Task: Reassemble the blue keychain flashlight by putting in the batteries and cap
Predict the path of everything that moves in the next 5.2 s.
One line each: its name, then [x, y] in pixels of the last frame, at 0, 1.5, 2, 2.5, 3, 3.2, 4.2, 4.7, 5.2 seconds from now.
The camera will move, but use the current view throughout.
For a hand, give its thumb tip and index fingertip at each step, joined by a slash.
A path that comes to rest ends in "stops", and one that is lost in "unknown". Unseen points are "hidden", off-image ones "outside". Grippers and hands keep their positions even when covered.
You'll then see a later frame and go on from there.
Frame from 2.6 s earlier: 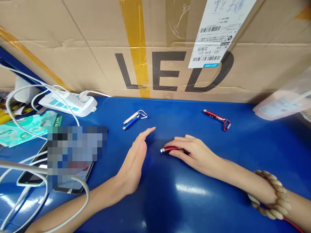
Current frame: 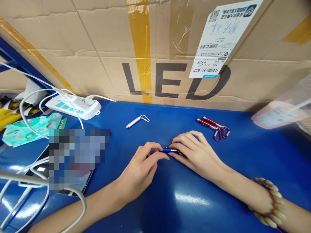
blue flashlight body: [167, 150] [168, 141] [167, 139] [168, 140] [172, 148] [169, 153] [170, 154] [172, 154] [174, 153]
flashlight cap with blue carabiner: [181, 153] [181, 142] hidden hidden hidden hidden hidden hidden hidden
left hand: [154, 157]/[168, 159] [162, 161]/[170, 166] [161, 163]/[169, 170] [164, 156]/[170, 156] [164, 155]/[168, 150] [161, 153]/[162, 149] [157, 151]/[161, 149] [149, 146]/[160, 143] [150, 145]/[160, 145]
right hand: [171, 151]/[171, 148] [177, 143]/[171, 139] [177, 143]/[171, 139] [173, 147]/[168, 138] [172, 150]/[172, 147] [170, 156]/[174, 151] [171, 159]/[165, 150] stops

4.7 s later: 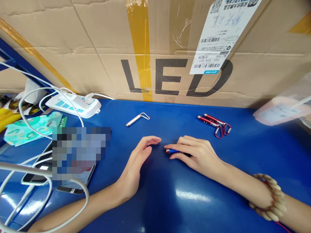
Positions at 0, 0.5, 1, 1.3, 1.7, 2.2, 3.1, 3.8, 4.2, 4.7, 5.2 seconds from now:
blue flashlight body: [172, 151] [172, 151] [172, 152] [172, 153] [171, 153] [168, 155] [164, 154] [161, 151] [158, 163] [160, 165] [162, 165]
flashlight cap with blue carabiner: hidden hidden hidden hidden hidden [184, 156] hidden [197, 155] [197, 155] [197, 155] hidden
silver button battery: hidden hidden hidden hidden hidden hidden [179, 145] [179, 148] [178, 150] stops
left hand: [149, 144]/[160, 141] [149, 143]/[160, 142] [149, 143]/[161, 143] [148, 143]/[160, 144] [150, 142]/[161, 144] [160, 151]/[163, 145] [159, 154]/[164, 153] [160, 161]/[163, 144] [163, 166]/[163, 162] [165, 168]/[164, 166] [163, 165]/[163, 158]
right hand: [171, 156]/[165, 149] [170, 156]/[165, 148] [171, 157]/[165, 148] [170, 160]/[164, 149] [172, 157]/[164, 148] [170, 160]/[160, 143] [181, 147]/[177, 146] [186, 150]/[178, 149] [184, 153]/[178, 151] [183, 152]/[178, 150] [178, 152]/[176, 154]

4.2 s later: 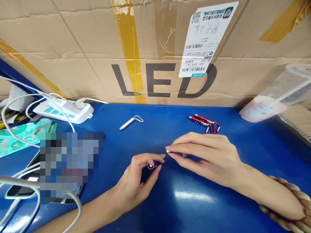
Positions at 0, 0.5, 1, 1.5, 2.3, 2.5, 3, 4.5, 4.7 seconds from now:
blue flashlight body: [151, 165] [153, 167] [155, 167] [157, 167] [155, 161] [156, 162] [156, 164] [155, 160] [155, 160]
flashlight cap with blue carabiner: [187, 155] [187, 155] hidden hidden hidden hidden hidden [193, 154] [181, 157]
silver button battery: [168, 151] [167, 151] [167, 152] [167, 154] [167, 152] [167, 151] [162, 159] hidden hidden
left hand: [156, 168]/[155, 164] [159, 169]/[157, 167] [156, 166]/[156, 160] [156, 165]/[160, 162] [157, 163]/[158, 156] [158, 164]/[159, 158] [162, 166]/[164, 159] stops
right hand: [175, 154]/[169, 153] [174, 152]/[169, 151] [171, 153]/[169, 155] [168, 175]/[165, 164] [170, 159]/[166, 156] [174, 151]/[168, 150] [169, 161]/[163, 161] [190, 142]/[207, 142] [173, 167]/[184, 156]

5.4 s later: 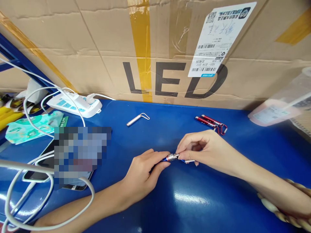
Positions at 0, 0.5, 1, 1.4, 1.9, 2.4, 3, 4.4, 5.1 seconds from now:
blue flashlight body: [167, 159] [168, 163] [170, 165] [166, 158] [170, 164] [170, 165] [164, 155] [160, 151] [158, 152]
flashlight cap with blue carabiner: [186, 160] [182, 165] [182, 178] [176, 166] [178, 166] [179, 172] [170, 164] [169, 152] [176, 135]
left hand: [167, 161]/[172, 160] [168, 164]/[174, 162] [168, 165]/[172, 162] [165, 160]/[173, 152] [167, 166]/[175, 163] [166, 166]/[175, 161] [162, 156]/[172, 150] [166, 152]/[174, 157] [165, 149]/[169, 148]
right hand: [176, 159]/[178, 157] [176, 161]/[181, 170] [172, 161]/[188, 178] [172, 156]/[180, 171] [174, 163]/[179, 165] [175, 164]/[180, 166] [168, 156]/[176, 165] [179, 163]/[173, 159] [186, 135]/[185, 137]

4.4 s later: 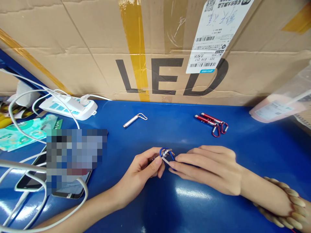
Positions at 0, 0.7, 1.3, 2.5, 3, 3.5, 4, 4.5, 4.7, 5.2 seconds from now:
blue flashlight body: [158, 155] [156, 156] [157, 159] [150, 155] [155, 159] [156, 161] [157, 162] [156, 159] [158, 162] [159, 164]
flashlight cap with blue carabiner: [167, 156] [174, 139] [174, 140] [168, 157] [167, 161] [169, 164] [170, 163] [169, 159] [170, 161] [171, 165]
left hand: [164, 157]/[172, 162] [163, 153]/[167, 151] [163, 159]/[163, 157] [159, 154]/[161, 157] [160, 159]/[165, 159] [161, 161]/[165, 163] [164, 162]/[165, 166] [161, 159]/[165, 161] [161, 162]/[166, 164] [161, 164]/[165, 168]
right hand: [178, 168]/[171, 164] [185, 139]/[184, 140] [181, 140]/[181, 141] [168, 162]/[159, 153] [167, 167]/[159, 152] [168, 166]/[163, 159] [168, 166]/[162, 162] [167, 165]/[164, 167] [167, 168]/[168, 171] [169, 168]/[163, 159]

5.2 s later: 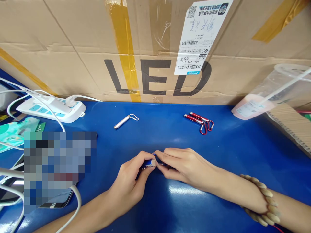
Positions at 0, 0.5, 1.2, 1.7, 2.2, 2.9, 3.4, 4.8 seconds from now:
blue flashlight body: [149, 163] [151, 165] [144, 158] [146, 162] [145, 168] [142, 158] [144, 160] [147, 162]
flashlight cap with blue carabiner: [161, 163] [162, 162] [159, 155] [158, 155] [156, 157] [158, 152] [158, 155] [160, 144]
left hand: [151, 163]/[155, 167] [154, 166]/[159, 165] [158, 159]/[159, 153] [159, 163]/[157, 170] [158, 166]/[150, 171] [155, 159]/[156, 151] [159, 162]/[159, 157] [162, 164]/[164, 164]
right hand: [159, 166]/[154, 159] [161, 162]/[156, 157] [163, 158]/[157, 152] [162, 159]/[156, 153] [161, 161]/[153, 157] [163, 157]/[152, 151] [162, 159]/[152, 150] [163, 162]/[160, 164]

